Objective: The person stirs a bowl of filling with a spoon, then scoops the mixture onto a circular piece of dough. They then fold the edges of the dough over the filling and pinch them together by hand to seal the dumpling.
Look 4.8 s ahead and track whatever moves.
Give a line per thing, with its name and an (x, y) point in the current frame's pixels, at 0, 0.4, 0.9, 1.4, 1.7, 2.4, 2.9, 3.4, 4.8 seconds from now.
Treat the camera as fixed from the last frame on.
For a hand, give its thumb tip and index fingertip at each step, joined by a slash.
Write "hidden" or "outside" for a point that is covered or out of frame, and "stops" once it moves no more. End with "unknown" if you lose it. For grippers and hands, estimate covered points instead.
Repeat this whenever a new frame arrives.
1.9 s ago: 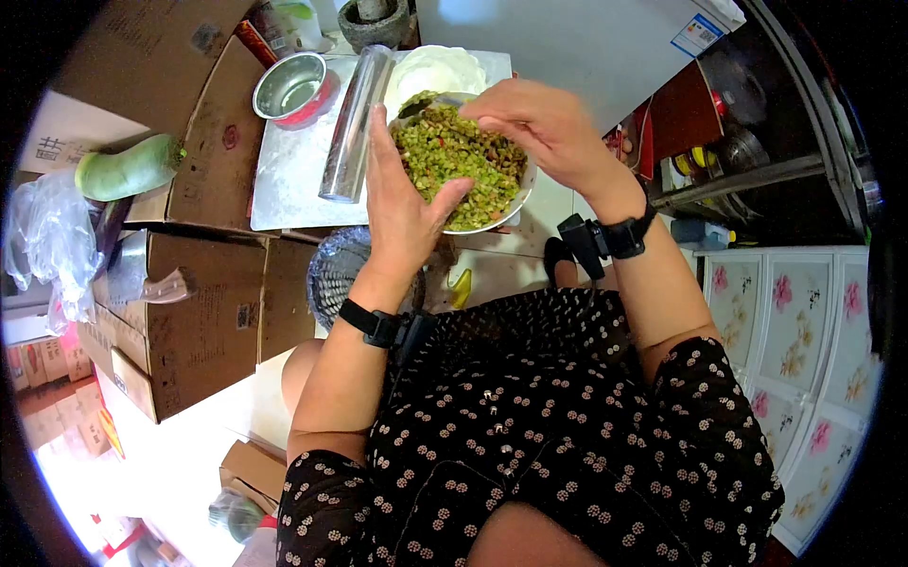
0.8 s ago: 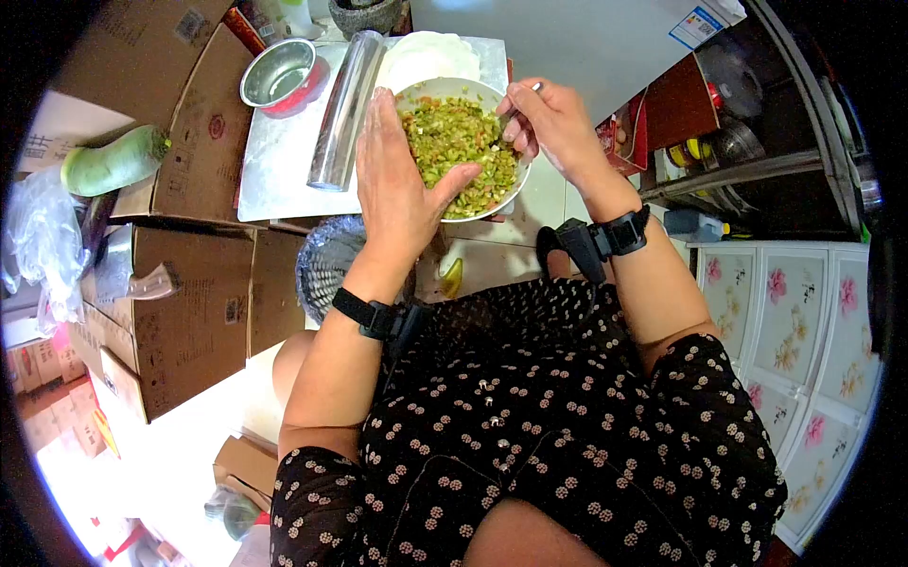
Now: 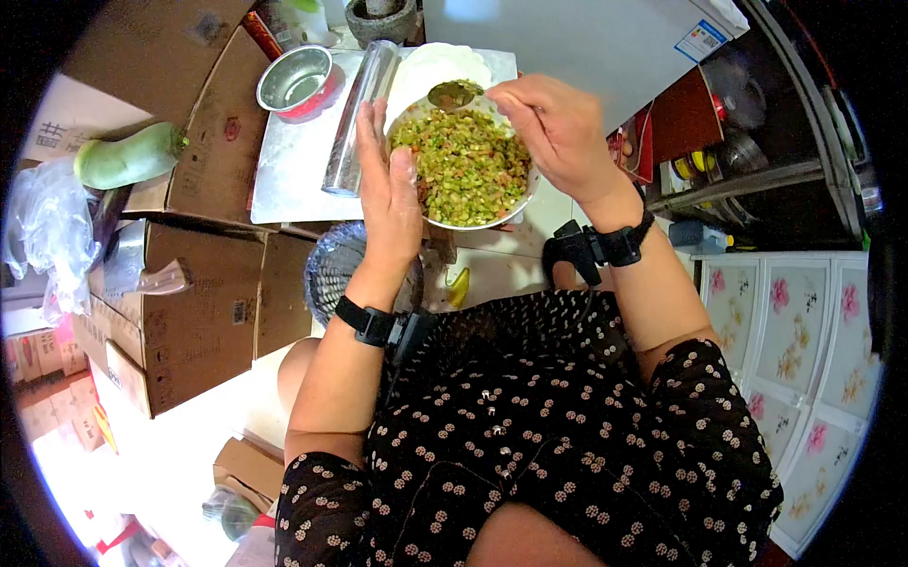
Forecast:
metal spoon: (480, 94) (443, 136) (524, 154) (524, 117) (522, 120) (519, 126) (472, 128) (472, 197) (516, 142)
left hand: (406, 148)/(362, 103) (374, 144)/(363, 103) (402, 142)/(396, 110) (427, 128)/(435, 119) (400, 142)/(399, 102) (421, 140)/(413, 106) (405, 137)/(401, 104) (351, 122)/(362, 112) (438, 140)/(443, 137)
right hand: (498, 103)/(500, 99) (459, 158)/(459, 149) (569, 181)/(560, 167) (569, 130)/(556, 125) (542, 136)/(549, 135) (540, 118)/(525, 124) (498, 150)/(492, 137) (499, 210)/(493, 197) (556, 139)/(537, 135)

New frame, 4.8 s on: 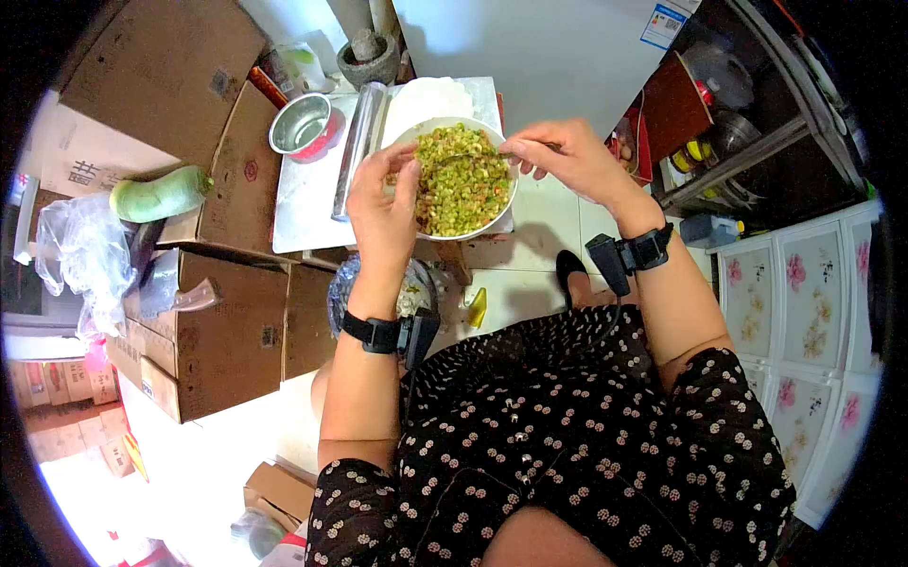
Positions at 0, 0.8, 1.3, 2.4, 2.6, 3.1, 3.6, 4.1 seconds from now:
metal spoon: (490, 156) (501, 161) (501, 161) (501, 161) (501, 161) (475, 165) (486, 122) (494, 150)
round dumpling wrapper: (430, 101) (430, 101) (419, 106) (407, 131) (414, 181) (387, 201) (377, 195) (386, 195)
left hand: (415, 162)/(420, 159) (326, 143)/(348, 139) (328, 142)/(350, 137) (340, 155)/(404, 127) (342, 184)/(373, 157) (350, 201)/(369, 179) (357, 195)/(366, 175) (350, 191)/(373, 171)
right hand: (515, 145)/(502, 145) (446, 112)/(422, 94) (431, 109)/(432, 99) (391, 104)/(383, 90) (411, 148)/(398, 121) (497, 186)/(484, 165) (513, 147)/(506, 137) (500, 128)/(490, 149)

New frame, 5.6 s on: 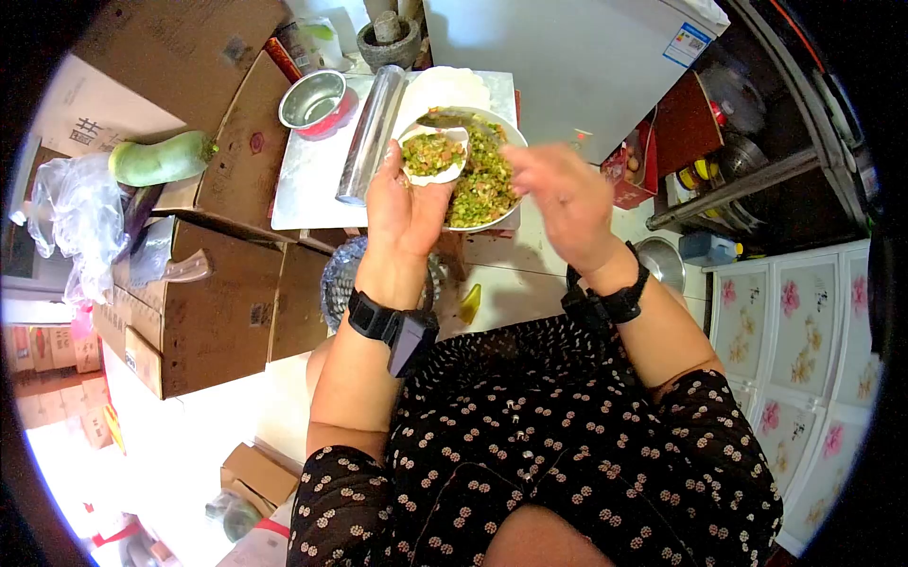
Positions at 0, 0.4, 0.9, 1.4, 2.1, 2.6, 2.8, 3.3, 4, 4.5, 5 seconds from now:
metal spoon: hidden (488, 139) (528, 124) (515, 150) (517, 154) hidden hidden hidden (562, 152) stops
round dumpling wrapper: (431, 155) (427, 152) (417, 151) (409, 149) (407, 152) (449, 167) (448, 175) (429, 172) (416, 141) (427, 139) (434, 149)
left hand: (392, 139)/(427, 118) (388, 143)/(417, 118) (381, 139)/(408, 116) (375, 141)/(399, 116) (368, 141)/(399, 119) (414, 147)/(451, 133) (415, 153)/(454, 144) (411, 148)/(442, 137) (384, 125)/(408, 106) (395, 123)/(427, 109) (413, 130)/(443, 118)
right hand: (517, 182)/(508, 152) (551, 119)/(519, 130) (581, 108)/(554, 114) (536, 148)/(532, 144) (552, 141)/(544, 136) (496, 182)/(490, 154) (482, 194)/(476, 173) (454, 187)/(453, 167) (455, 161)/(458, 151) (458, 157)/(463, 141) (454, 169)/(458, 145)

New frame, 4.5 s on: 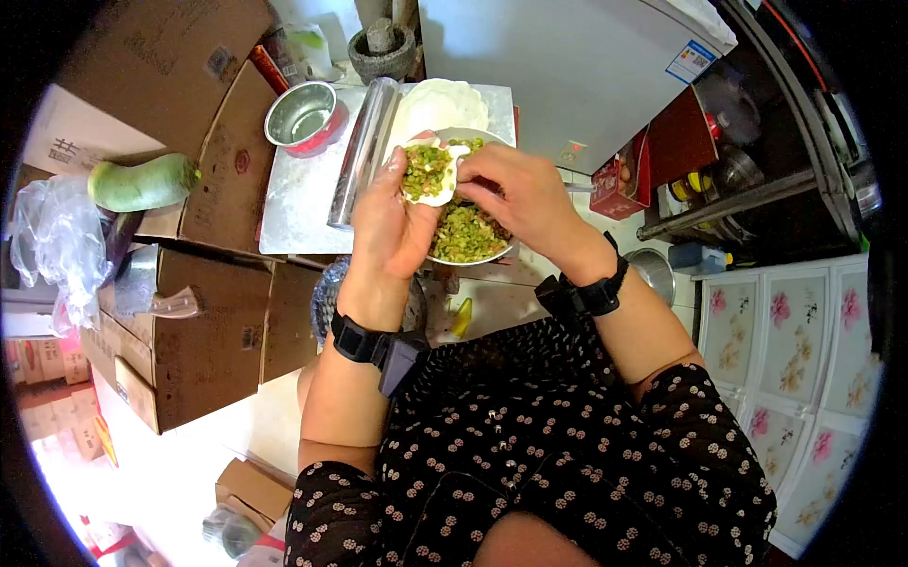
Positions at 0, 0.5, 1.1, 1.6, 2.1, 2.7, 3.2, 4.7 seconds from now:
round dumpling wrapper: (428, 170) (437, 182) (434, 185) (436, 194) (447, 199) (444, 200) (440, 200) (445, 186)
left hand: (392, 150)/(427, 134) (412, 159)/(445, 147) (412, 158)/(448, 147) (437, 168)/(458, 157) (429, 162)/(459, 163) (396, 144)/(448, 143) (388, 143)/(446, 144) (418, 154)/(447, 139)
right hand: (462, 192)/(468, 174) (459, 206)/(464, 181) (458, 209)/(465, 188) (455, 213)/(456, 192) (454, 205)/(453, 172) (455, 201)/(449, 177) (454, 189)/(446, 176) (443, 179)/(441, 170)

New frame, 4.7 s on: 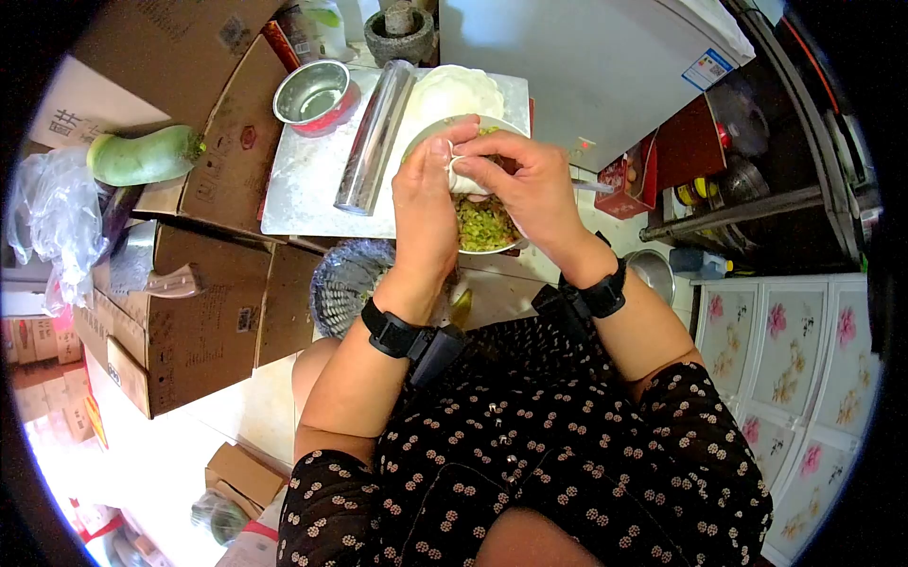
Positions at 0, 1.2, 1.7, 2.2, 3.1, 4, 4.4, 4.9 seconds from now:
round dumpling wrapper: (464, 172) (490, 163) (452, 144) (461, 148) (447, 148) (463, 165) (470, 165) (472, 157)
left hand: (439, 137)/(468, 125) (487, 150)/(483, 126) (411, 126)/(445, 118) (408, 134)/(446, 118) (403, 136)/(431, 118) (414, 140)/(417, 92) (431, 143)/(417, 85) (460, 157)/(418, 84)
right hand: (463, 165)/(461, 155) (495, 128)/(502, 122) (491, 141)/(477, 120) (487, 171)/(475, 144) (477, 178)/(480, 153) (495, 185)/(498, 149) (504, 174)/(506, 145) (494, 193)/(503, 156)

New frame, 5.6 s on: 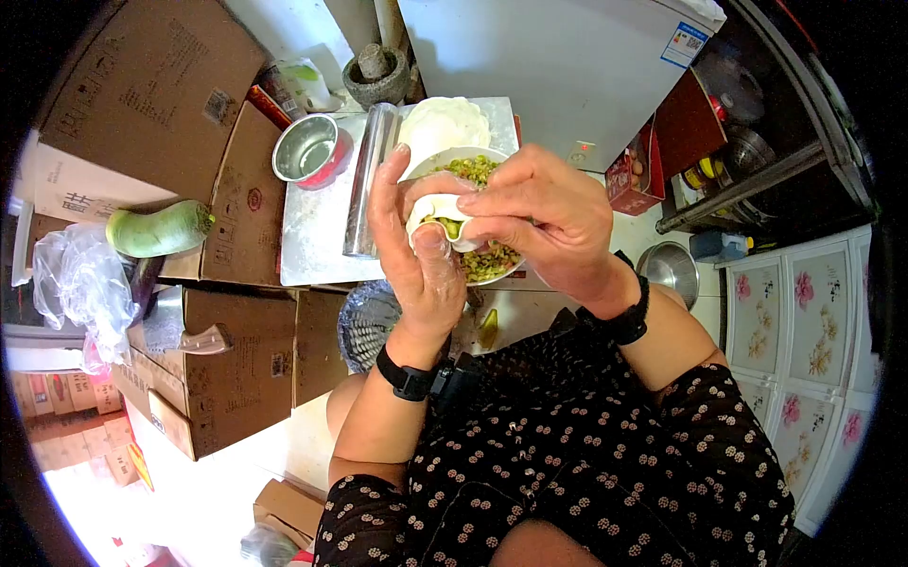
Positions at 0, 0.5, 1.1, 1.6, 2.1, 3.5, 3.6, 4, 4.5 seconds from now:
round dumpling wrapper: (441, 223) (441, 224) (456, 220) (451, 223) (460, 228) (469, 199) (471, 209) stops
left hand: (431, 231)/(396, 150) (448, 233)/(385, 148) (443, 222)/(434, 157) (442, 214)/(448, 178) (449, 212)/(459, 186) (365, 178)/(475, 156) (365, 176)/(481, 155) (363, 175)/(476, 159) (376, 178)/(483, 166)
right hand: (467, 240)/(466, 205) (464, 263)/(452, 204) (466, 238)/(459, 207) (465, 223)/(469, 203) (466, 218)/(473, 202) (470, 196)/(444, 158) (474, 207)/(443, 182) (477, 234)/(452, 210) (469, 212)/(446, 184)

